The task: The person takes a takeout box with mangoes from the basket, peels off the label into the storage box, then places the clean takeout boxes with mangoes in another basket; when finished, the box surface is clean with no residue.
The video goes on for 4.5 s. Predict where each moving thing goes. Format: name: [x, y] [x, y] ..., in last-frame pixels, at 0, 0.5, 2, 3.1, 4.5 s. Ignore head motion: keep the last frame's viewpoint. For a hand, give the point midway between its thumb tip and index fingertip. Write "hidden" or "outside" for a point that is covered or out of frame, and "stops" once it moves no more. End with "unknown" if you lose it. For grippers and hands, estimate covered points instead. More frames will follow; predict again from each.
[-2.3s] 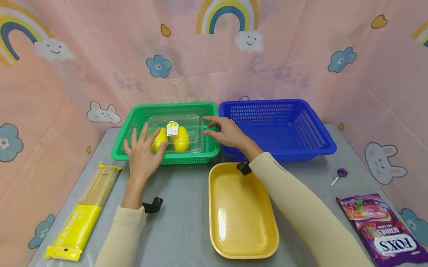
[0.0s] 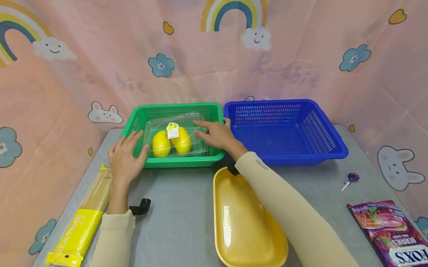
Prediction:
clear takeout box with two mangoes: [175, 136] [176, 134] [178, 149] [168, 206] [171, 200]
white and yellow mango label: [173, 131] [172, 130] [176, 140] [166, 197] [170, 191]
right hand: [200, 127] [200, 126] [217, 143] [205, 195] [204, 193]

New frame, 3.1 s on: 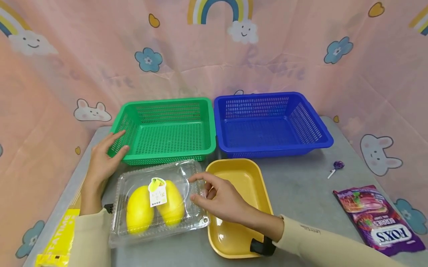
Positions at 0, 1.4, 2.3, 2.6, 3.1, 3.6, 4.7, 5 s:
right hand: [196, 189] [196, 186] [206, 181] [211, 179] [203, 173] [180, 177] [168, 180] [170, 180]

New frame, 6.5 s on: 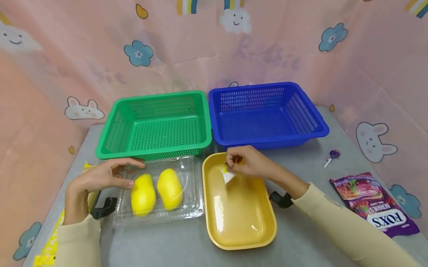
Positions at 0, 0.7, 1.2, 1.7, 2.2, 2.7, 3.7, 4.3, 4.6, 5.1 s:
white and yellow mango label: [227, 174] [221, 192] stops
right hand: [235, 168] [228, 188] [225, 191] [224, 191] [222, 188] [241, 162] [308, 126] [312, 125] stops

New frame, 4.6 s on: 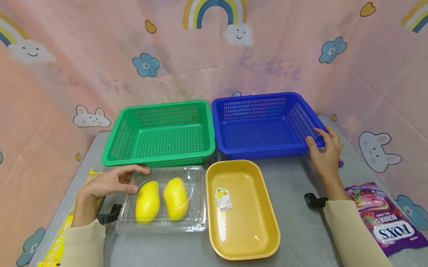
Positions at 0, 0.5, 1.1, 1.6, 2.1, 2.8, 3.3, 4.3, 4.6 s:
clear takeout box with two mangoes: [163, 199] [162, 201] [154, 208] [154, 201] [164, 177] [219, 135] [249, 122] [257, 121] [256, 125]
left hand: [150, 181] [148, 181] [143, 180] [137, 174] [141, 154] [191, 116] [220, 104] [237, 106] [241, 110]

